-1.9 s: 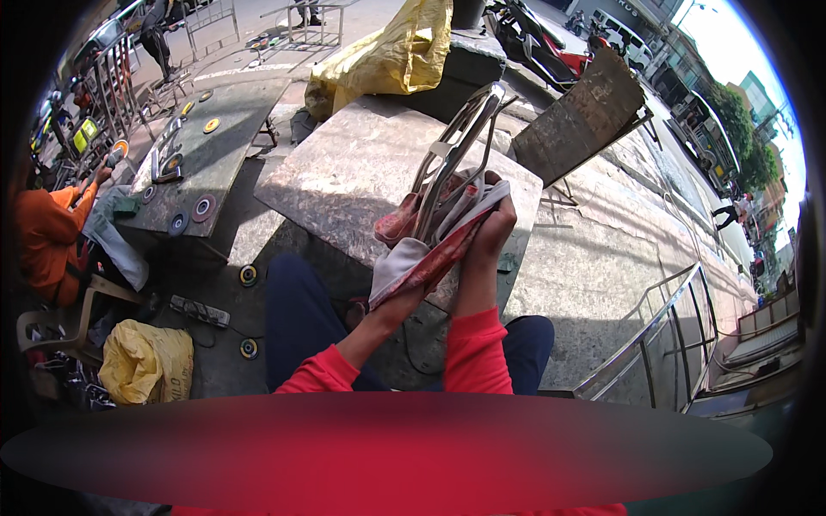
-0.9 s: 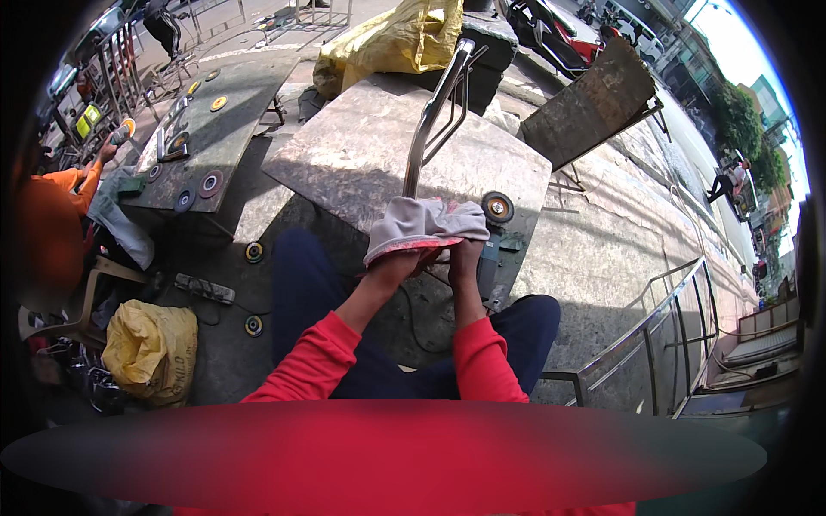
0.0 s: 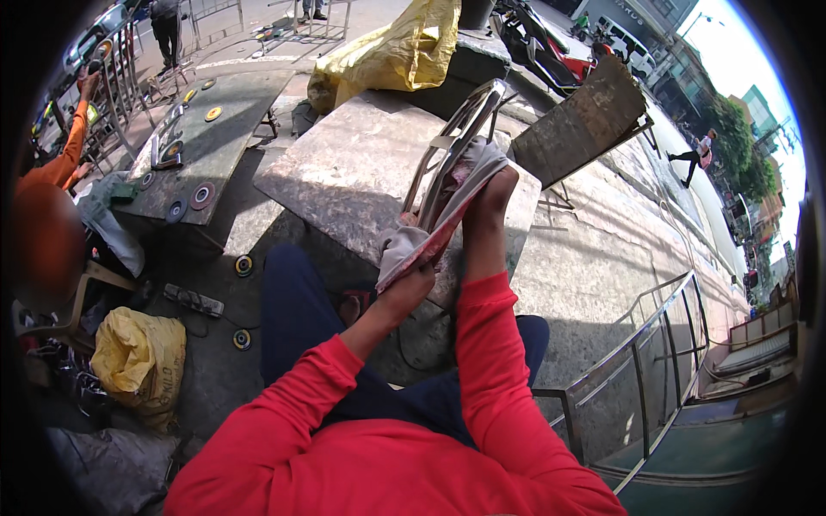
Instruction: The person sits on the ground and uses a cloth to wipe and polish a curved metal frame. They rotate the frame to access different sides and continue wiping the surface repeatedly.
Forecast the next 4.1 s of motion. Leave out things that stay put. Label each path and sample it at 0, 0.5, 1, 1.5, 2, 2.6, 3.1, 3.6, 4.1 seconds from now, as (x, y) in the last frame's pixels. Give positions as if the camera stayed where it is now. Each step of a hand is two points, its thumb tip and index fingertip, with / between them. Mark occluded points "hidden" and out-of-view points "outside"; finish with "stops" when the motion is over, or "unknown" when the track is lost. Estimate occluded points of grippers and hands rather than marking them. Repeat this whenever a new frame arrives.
curved chrome metal frame: (449, 157) (451, 152) (434, 145) (441, 145) (448, 152) (453, 160) (448, 160) (448, 154) (452, 141)
white and red cloth: (439, 222) (431, 211) (418, 220) (426, 227) (428, 231) (434, 238) (425, 239) (428, 232) (415, 212)
left hand: (421, 251)/(418, 248) (435, 233)/(439, 223) (435, 241)/(436, 231) (443, 246)/(447, 234) (446, 255)/(439, 237) (456, 252)/(452, 242) (439, 262)/(445, 249) (430, 251)/(435, 238) (444, 214)/(436, 204)
right hand: (491, 147)/(477, 144) (486, 143)/(475, 154) (451, 171)/(443, 180) (465, 168)/(467, 178) (464, 185)/(468, 185) (473, 176)/(477, 182) (467, 183)/(465, 188) (471, 177)/(461, 184) (469, 160)/(460, 169)

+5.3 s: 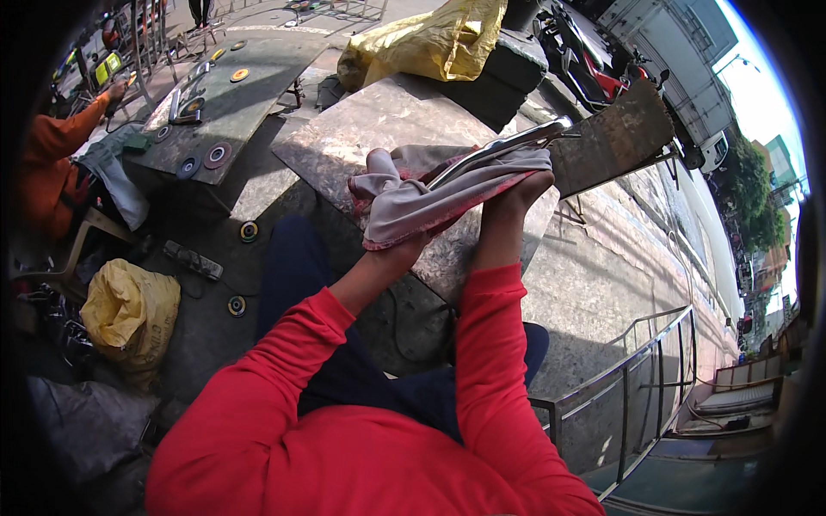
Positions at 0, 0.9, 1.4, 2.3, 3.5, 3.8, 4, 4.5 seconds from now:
curved chrome metal frame: (484, 155) (463, 136) (513, 164) (508, 182) (419, 125) (409, 128) (395, 129) (431, 137)
white and red cloth: (439, 197) (402, 203) (423, 159) (463, 136) (357, 152) (348, 135) (346, 132) (365, 149)
left hand: (439, 214)/(445, 198) (366, 228)/(365, 218) (366, 135)/(379, 126) (515, 146)/(523, 144) (376, 133)/(374, 110) (387, 90)/(386, 68) (376, 83)/(375, 64) (394, 156)/(401, 132)
right hand: (539, 154)/(513, 139) (506, 143)/(489, 130) (481, 162)/(474, 135) (399, 161)/(403, 144) (376, 148)/(370, 149) (366, 161)/(359, 159) (356, 173)/(348, 175) (368, 167)/(367, 160)

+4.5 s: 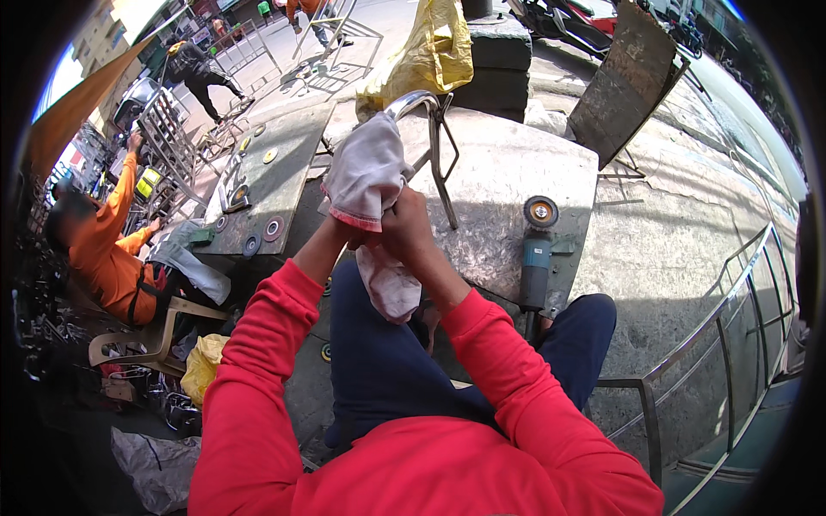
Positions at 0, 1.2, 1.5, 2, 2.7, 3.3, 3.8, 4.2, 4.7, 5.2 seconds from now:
curved chrome metal frame: (419, 155) (455, 131) (463, 131) (462, 132) (409, 204) (426, 216) (467, 165) (460, 193) (445, 184) (475, 171)
white and red cloth: (368, 187) (393, 162) (396, 180) (403, 164) (401, 192) (407, 187) (449, 160) (355, 86) (374, 172) (414, 140)
left hand: (399, 183)/(396, 160) (427, 138)/(419, 114) (421, 156)/(415, 126) (437, 168)/(431, 142) (403, 146)/(402, 133) (389, 135)/(391, 120) (393, 114)/(398, 99) (283, 70)/(284, 51) (400, 150)/(407, 110) (422, 103)/(435, 79)
right hand: (371, 202)/(371, 196) (393, 173)/(410, 138) (412, 204)/(417, 184) (433, 199)/(438, 182) (440, 261)/(447, 272) (446, 287)/(464, 264) (526, 242)/(517, 242) (530, 223)/(527, 239) (530, 216)/(530, 231) (529, 200)/(524, 215)

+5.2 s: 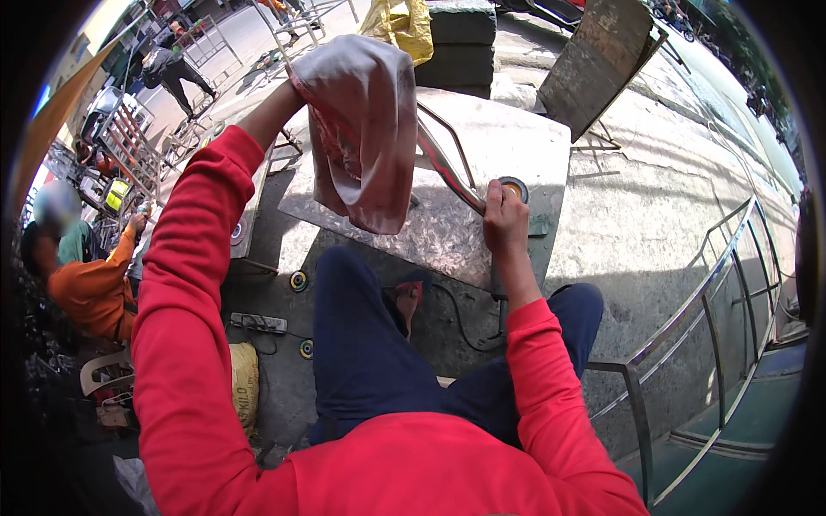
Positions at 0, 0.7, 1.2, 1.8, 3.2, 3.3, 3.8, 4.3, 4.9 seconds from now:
curved chrome metal frame: (432, 157) (389, 135) (426, 159) (439, 160) (398, 168) (394, 172) (395, 159) (428, 176) (432, 160)
white and red cloth: (364, 129) (336, 134) (367, 139) (390, 136) (370, 158) (354, 159) (383, 132) (405, 141) (427, 122)
left hand: (370, 88)/(384, 61) (353, 103)/(350, 72) (370, 116)/(376, 81) (402, 108)/(398, 94) (347, 110)/(337, 108) (340, 105)/(333, 106) (415, 129)/(413, 128) (445, 97)/(445, 97) (464, 99)/(471, 93)
right hand: (494, 184)/(490, 200) (418, 156)/(446, 140) (435, 182)/(459, 172) (432, 183)/(461, 180) (425, 162)/(420, 176) (423, 162)/(420, 177) (454, 157)/(436, 157) (455, 148)/(441, 154) (430, 155)/(449, 138)

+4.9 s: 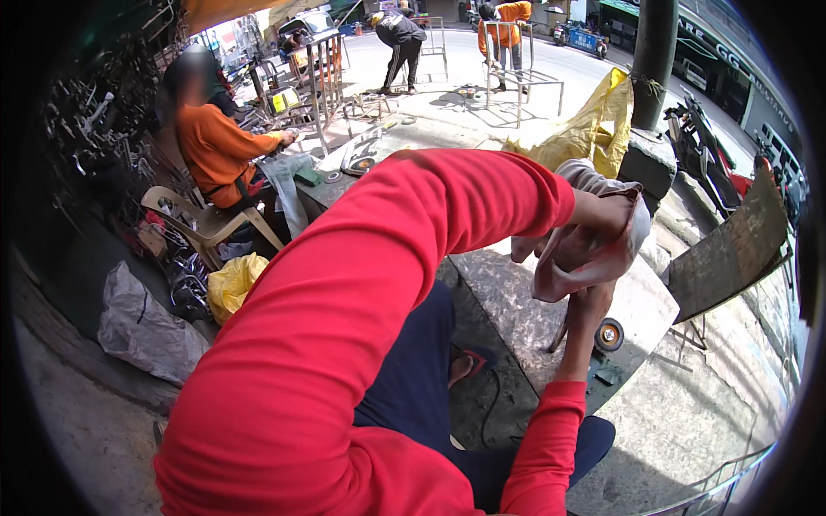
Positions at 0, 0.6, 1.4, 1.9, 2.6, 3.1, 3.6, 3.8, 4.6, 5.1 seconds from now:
curved chrome metal frame: (574, 271) (605, 245) (561, 243) (570, 257) (584, 251) (574, 239) (577, 237) (586, 247) (589, 239) (591, 242)
white and red cloth: (587, 239) (572, 222) (516, 231) (517, 250) (545, 236) (526, 233) (530, 227) (549, 233) (544, 227) (553, 228)
left hand: (624, 238)/(630, 236) (586, 210)/(589, 197) (537, 206)/(543, 180) (543, 225)/(545, 194) (576, 223)/(582, 211) (554, 204)/(563, 195) (560, 178)/(573, 182) (576, 176)/(589, 180) (568, 203)/(576, 194) (591, 225)/(605, 219)
right hand: (578, 266)/(597, 262) (598, 268)/(612, 269) (581, 275)/(607, 269) (631, 268)/(648, 261) (648, 201)/(625, 205) (652, 203)/(624, 213) (649, 201)/(622, 212) (650, 202)/(621, 213) (648, 202)/(617, 216) (638, 197)/(611, 213)

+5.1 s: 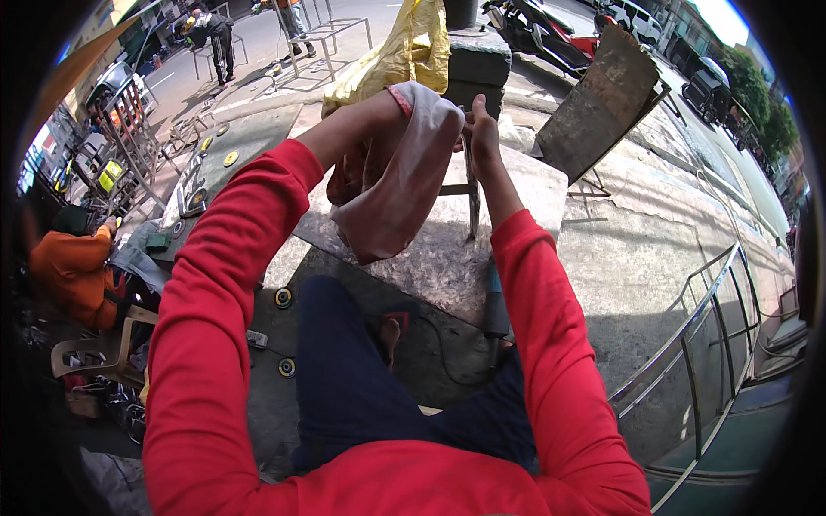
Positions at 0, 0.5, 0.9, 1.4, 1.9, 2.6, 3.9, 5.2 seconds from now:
curved chrome metal frame: (445, 161) (443, 159) (439, 156) (428, 160) stops
white and red cloth: (398, 168) (391, 171) (383, 163) (372, 167) (386, 183) (372, 177) (335, 174) (362, 163)
left hand: (437, 146)/(450, 133) (411, 142)/(427, 126) (392, 129)/(398, 105) (389, 143)/(388, 115) (397, 163)/(388, 133) (396, 164)/(386, 133) (292, 154)/(310, 143) (384, 136)/(385, 126)
right hand: (479, 95)/(454, 122) (502, 106)/(469, 119) (507, 216)/(502, 223) (388, 225)/(386, 222) (440, 209)/(432, 204) (425, 149)/(407, 130) (364, 202)/(379, 182) (363, 202)/(384, 197)

